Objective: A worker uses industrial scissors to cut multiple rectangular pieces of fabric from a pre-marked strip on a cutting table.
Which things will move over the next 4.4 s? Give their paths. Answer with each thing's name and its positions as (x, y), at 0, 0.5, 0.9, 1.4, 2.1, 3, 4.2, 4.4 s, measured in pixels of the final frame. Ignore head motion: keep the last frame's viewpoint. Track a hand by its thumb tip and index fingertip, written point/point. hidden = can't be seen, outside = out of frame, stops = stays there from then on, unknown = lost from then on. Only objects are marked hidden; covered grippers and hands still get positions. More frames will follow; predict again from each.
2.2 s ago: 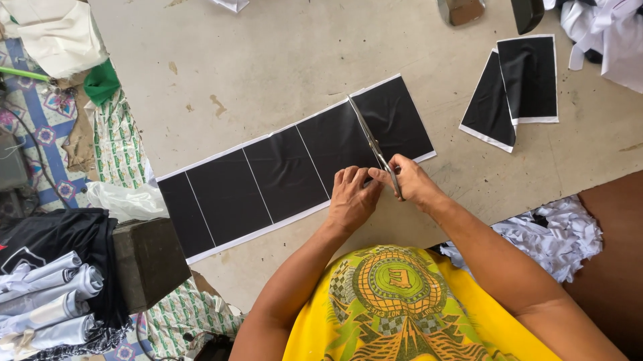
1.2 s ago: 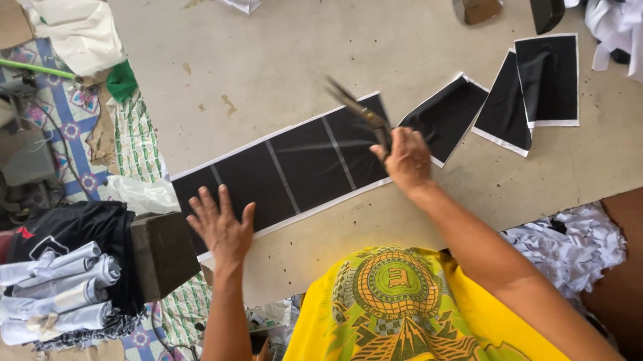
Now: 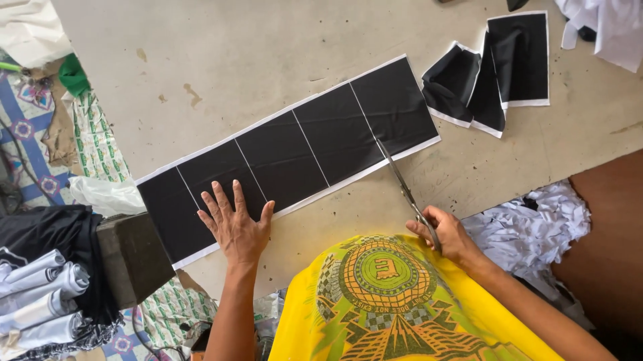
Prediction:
large metal scissors: (406, 191) (404, 190) (403, 192) (392, 169) (389, 162) (377, 139) (374, 101) (385, 102)
marked black fabric strip: (289, 158) (289, 158) (289, 158) (289, 158) (289, 158) (289, 158) (263, 172) (271, 168)
left hand: (274, 201)/(235, 182) (273, 200)/(237, 182) (275, 200)/(237, 182) (274, 201)/(236, 181) (274, 202)/(236, 182) (274, 202)/(235, 183) (236, 208)/(188, 194) (234, 215)/(190, 201)
right hand: (408, 225)/(420, 230) (405, 221)/(418, 229) (402, 223)/(415, 231) (392, 198)/(406, 208) (387, 187)/(401, 200) (374, 160)/(389, 174) (367, 140)/(395, 140) (378, 134)/(404, 133)

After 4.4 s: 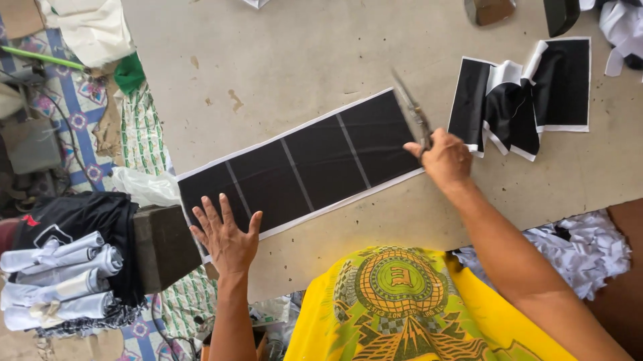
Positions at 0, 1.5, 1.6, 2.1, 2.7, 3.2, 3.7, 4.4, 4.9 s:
large metal scissors: (417, 115) (436, 202) (435, 201) (433, 202) (423, 182) (425, 188) (420, 181) (419, 178) (410, 159)
marked black fabric strip: (301, 170) (339, 157) stops
left hand: (263, 212)/(223, 195) (261, 223)/(240, 202) (261, 223)/(240, 202) (263, 227)/(238, 201) (263, 227)/(238, 201) (263, 227)/(237, 200) (263, 227)/(237, 201) (262, 226)/(237, 202) (260, 232)/(233, 200)
right hand: (407, 146)/(434, 147) (436, 234)/(449, 243) (436, 232)/(449, 241) (431, 234)/(445, 242) (422, 210)/(436, 220) (424, 219)/(439, 229) (418, 209)/(434, 221) (416, 206)/(430, 218) (405, 185)/(419, 196)

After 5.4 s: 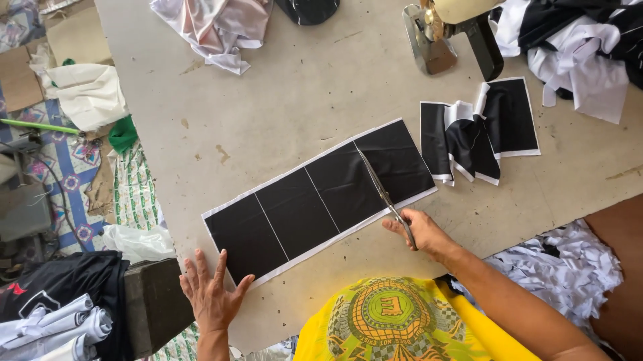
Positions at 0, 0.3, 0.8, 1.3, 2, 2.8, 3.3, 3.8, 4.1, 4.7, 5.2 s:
large metal scissors: (385, 196) (379, 185) (379, 184) (375, 172) (470, 122) (422, 146) (432, 264) (410, 242) (411, 242) (406, 239) (396, 226)
marked black fabric strip: (320, 201) (320, 201) (320, 201) (320, 201) (320, 201) (342, 194) stops
black fabric rectangle: hidden hidden hidden (395, 158) (454, 141) (474, 143) stops
left hand: (251, 278)/(224, 249) (250, 281)/(223, 252) (251, 280)/(223, 251) (252, 279)/(224, 250) (255, 280)/(228, 250) (306, 257)/(278, 228) (291, 263)/(269, 232) stops
right hand: (383, 219)/(397, 228) (381, 209)/(394, 217) (374, 205)/(397, 211) (374, 195)/(395, 200) (453, 150)/(479, 154) (421, 179)/(441, 178) (440, 297)/(454, 300) (415, 272)/(430, 278) (415, 273)/(431, 277) (409, 272)/(426, 277) (395, 256)/(414, 264)

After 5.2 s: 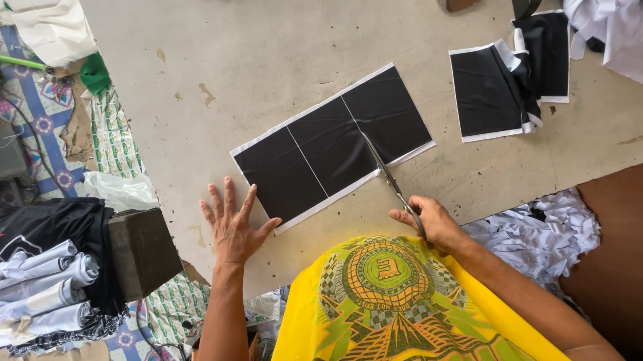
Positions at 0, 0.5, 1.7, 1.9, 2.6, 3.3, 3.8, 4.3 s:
large metal scissors: (392, 183) (381, 163) (367, 142) (363, 134) (435, 73) (392, 124) (408, 216) (387, 208)
black fabric rectangle: hidden hidden hidden (386, 113) (424, 89) (434, 91) stops
left hand: (280, 219)/(257, 185) (281, 218)/(257, 184) (281, 219)/(258, 186) (281, 220)/(258, 186) (279, 223)/(251, 189) (312, 216)/(279, 184) (317, 221)/(285, 191) (317, 222)/(286, 191)
right hand: (389, 213)/(407, 222) (378, 189)/(395, 198) (365, 168)/(383, 178) (361, 162)/(379, 170) (414, 114)/(441, 116) (396, 161)/(415, 154) (428, 252)/(438, 249) (396, 243)/(413, 242)

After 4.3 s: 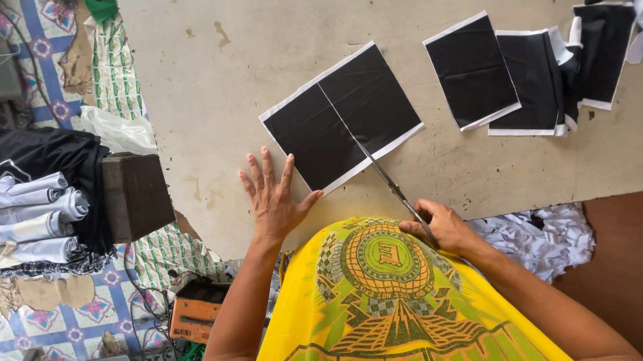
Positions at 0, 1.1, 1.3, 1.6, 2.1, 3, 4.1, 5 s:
large metal scissors: (395, 190) (395, 188) (388, 179) (377, 169) (375, 167) (351, 139) (367, 106) (532, 104)
black fabric rectangle: (471, 70) (471, 70) (471, 70) (471, 70) (471, 70) (471, 70) (471, 70) (429, 82)
black fabric rectangle: hidden hidden hidden hidden hidden hidden (366, 96) (395, 57)
left hand: (321, 192)/(293, 154) (321, 192)/(292, 154) (321, 193)/(292, 154) (321, 193)/(292, 155) (320, 193)/(291, 154) (320, 193)/(291, 155) (317, 197)/(291, 157) (430, 115)/(395, 74)
right hand: (399, 226)/(415, 228) (397, 221)/(417, 226) (390, 215)/(409, 218) (379, 206)/(400, 208) (379, 204)/(398, 206) (353, 171)/(375, 177) (375, 146)/(390, 141) (520, 146)/(532, 143)

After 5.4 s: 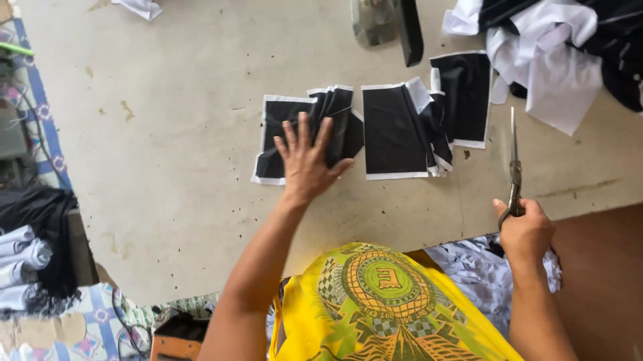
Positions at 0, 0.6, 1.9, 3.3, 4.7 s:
large metal scissors: (515, 172) (512, 151) (503, 156) stops
marked black fabric strip: (281, 140) (177, 141) (177, 141) (177, 141) (250, 46)
black fabric rectangle: (465, 98) (465, 98) (465, 98) (465, 98) (273, 52)
black fabric rectangle: (439, 130) (439, 130) (439, 130) (361, 122) (269, 51)
black fabric rectangle: hidden hidden (434, 120) (321, 114) (267, 50)
black fabric rectangle: hidden hidden (407, 119) (300, 152) (270, 51)
black fabric rectangle: (394, 132) (394, 132) (294, 137) (265, 160) (260, 49)
black fabric rectangle: (347, 135) (307, 127) (240, 111) (240, 111) (255, 47)
black fabric rectangle: (328, 106) (287, 101) (219, 74) (219, 74) (248, 46)
left hand: (351, 159)/(325, 117) (290, 170)/(273, 130) (316, 190)/(306, 168) (296, 200)/(282, 179) (172, 122)/(154, 101)
right hand: (499, 202)/(519, 205) (492, 185)/(513, 190) (392, 165)/(408, 151) (377, 123)/(390, 109) (271, 62)/(260, 49)

